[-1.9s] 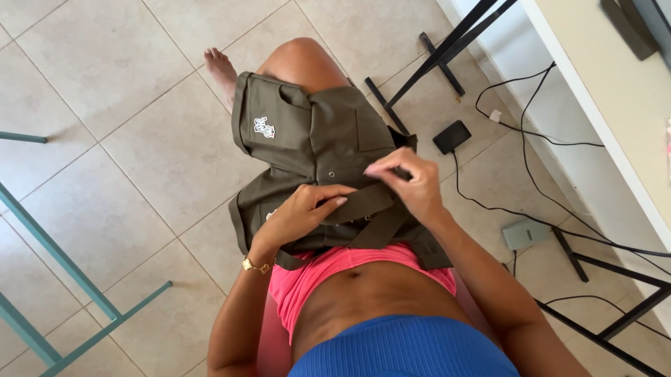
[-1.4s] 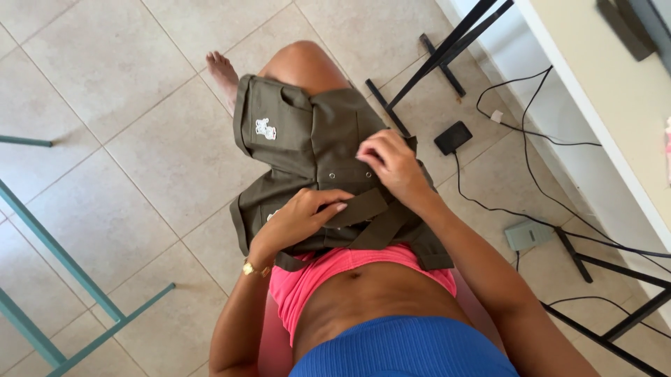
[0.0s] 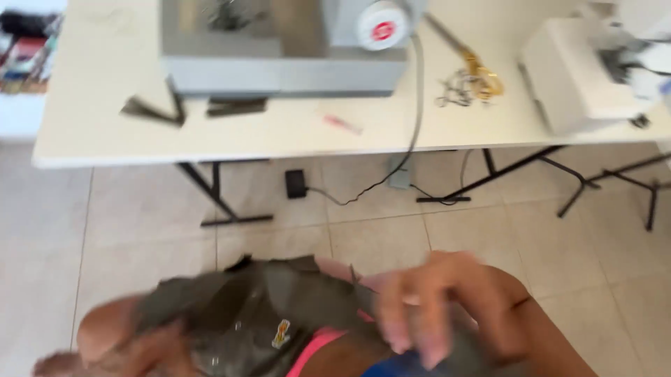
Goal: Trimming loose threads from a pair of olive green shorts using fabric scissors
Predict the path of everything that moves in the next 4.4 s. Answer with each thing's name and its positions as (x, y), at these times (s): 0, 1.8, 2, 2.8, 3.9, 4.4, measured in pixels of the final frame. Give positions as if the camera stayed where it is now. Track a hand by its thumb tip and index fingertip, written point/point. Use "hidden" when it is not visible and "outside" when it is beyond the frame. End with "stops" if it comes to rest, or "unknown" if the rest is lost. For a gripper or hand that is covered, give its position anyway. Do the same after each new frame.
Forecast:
olive green shorts with animal patches: (236, 314) (216, 333) (213, 347) (213, 337) (156, 304) (150, 300)
long olive fabric belt: (461, 346) (445, 165) stops
small silver scissors with ribbon: (456, 92) hidden hidden (316, 234) (263, 355) (246, 283)
left hand: (113, 323)/(118, 347) (340, 331)/(347, 315) (313, 326)/(307, 305) (244, 340)/(180, 354) (162, 336)/(177, 306) (177, 263)/(178, 292)

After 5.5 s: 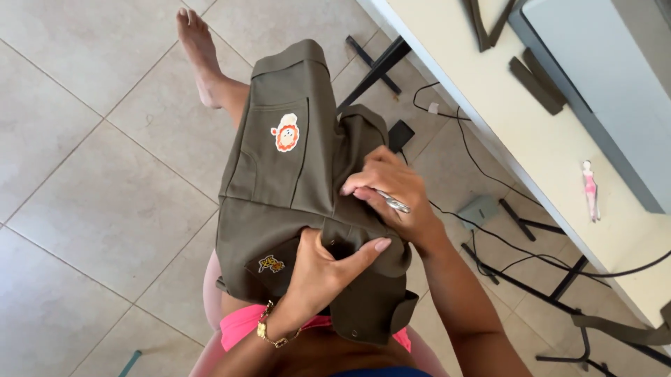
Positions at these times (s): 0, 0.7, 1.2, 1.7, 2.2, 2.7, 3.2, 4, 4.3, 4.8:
olive green shorts with animal patches: (312, 204) (328, 204) (330, 200) (327, 205) (336, 208) stops
small silver scissors with ribbon: (392, 201) (482, 329) (467, 316) (452, 302) (437, 287) (432, 262) (415, 258) stops
left hand: (387, 239)/(367, 253) (390, 240)/(383, 235) (392, 233)/(383, 230) (391, 235)/(382, 234) (390, 246)/(379, 246) (384, 244)/(375, 245) (382, 245)/(372, 250) (384, 241)/(373, 237) (385, 239)/(374, 225) (387, 244)/(380, 228)
right hand: (357, 188)/(348, 190) (505, 334)/(427, 328) unknown

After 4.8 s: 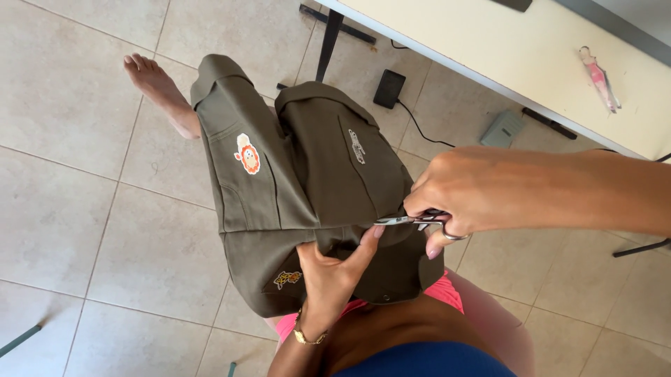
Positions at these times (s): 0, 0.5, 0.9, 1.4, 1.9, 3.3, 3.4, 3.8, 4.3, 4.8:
small silver scissors with ribbon: (416, 220) (408, 214) (408, 216) (407, 218) (413, 158) (353, 200) (355, 200) (430, 151) (618, 108) (552, 63)
left hand: (383, 223)/(370, 210) (382, 223)/(369, 215) (382, 224)/(368, 214) (382, 225)/(371, 216) (372, 219)/(364, 210) (345, 200)/(345, 208) (344, 201)/(344, 208) (343, 200)/(339, 194) (337, 196)/(318, 196) (337, 197)/(329, 192)
right hand: (434, 262)/(456, 223) (427, 230)/(443, 214) (423, 239)/(438, 212) (419, 237)/(437, 214) (391, 199)/(397, 173) (349, 185)/(343, 190) (347, 187)/(344, 191) (393, 174)/(407, 137) (570, 134)/(588, 67) (568, 88)/(566, 80)

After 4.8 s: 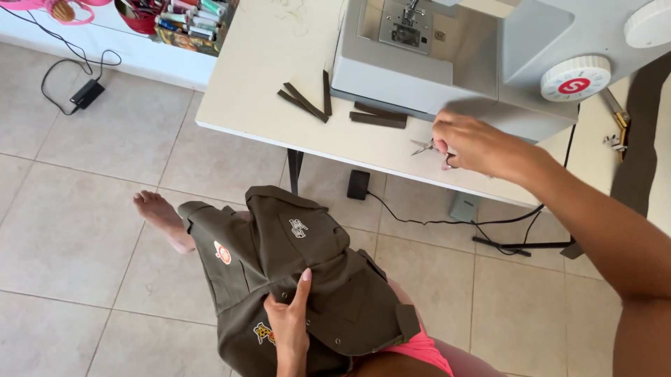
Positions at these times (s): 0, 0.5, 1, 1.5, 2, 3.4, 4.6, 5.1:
short olive fabric strip: (377, 120) (377, 120) (377, 120) (367, 115) (378, 114) (319, 268) (326, 261) (341, 249)
left hand: (306, 270)/(301, 268) (305, 270)/(290, 274) (306, 270)/(299, 268) (305, 271)/(306, 267) (309, 274)/(309, 272) (316, 280)/(314, 291) (308, 277)/(312, 297) (310, 272)/(309, 297)
right hand: (453, 162)/(448, 157) (468, 155)/(435, 157) (487, 134)/(421, 134) (378, 113)/(377, 114) (383, 104)/(383, 107) (319, 268)/(321, 276) (312, 268)/(309, 264) (327, 263)/(328, 254)

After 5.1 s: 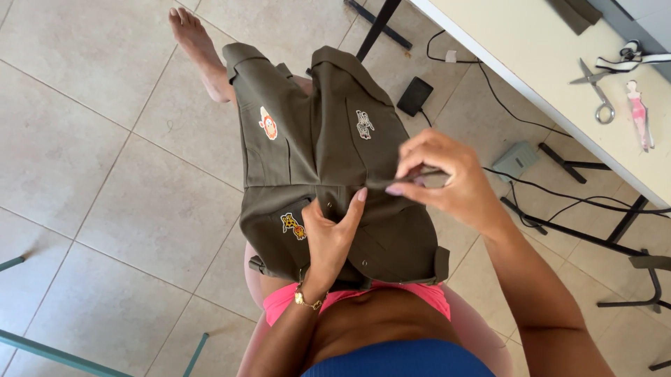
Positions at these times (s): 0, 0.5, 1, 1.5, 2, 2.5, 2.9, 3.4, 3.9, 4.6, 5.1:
small silver scissors with ribbon: (596, 89) (596, 89) (596, 89) (596, 89) (596, 89) (596, 89) (596, 89) (596, 89) (596, 89) (612, 72) (598, 70)
short olive fabric strip: (419, 176) (396, 178) (382, 188) (373, 189) (365, 190) (357, 191) (374, 210) hidden hidden hidden hidden
left hand: (368, 186)/(358, 213) (362, 191)/(352, 215) (361, 192)/(353, 214) (355, 195)/(346, 213) (343, 190)/(341, 205) (338, 188)/(337, 203) (336, 192)/(340, 211) (349, 185)/(346, 205) (370, 191)/(362, 193) (364, 192)/(360, 196) (364, 190)/(358, 199)
right hand: (392, 185)/(399, 176) (376, 179)/(375, 176) (374, 180)/(368, 183) (371, 184)/(372, 187) (374, 175)/(368, 181) (358, 182)/(350, 173) (367, 187)/(358, 191) (369, 248)/(363, 251) (365, 261)/(360, 258) (610, 80)/(621, 65) (602, 70)/(615, 57)

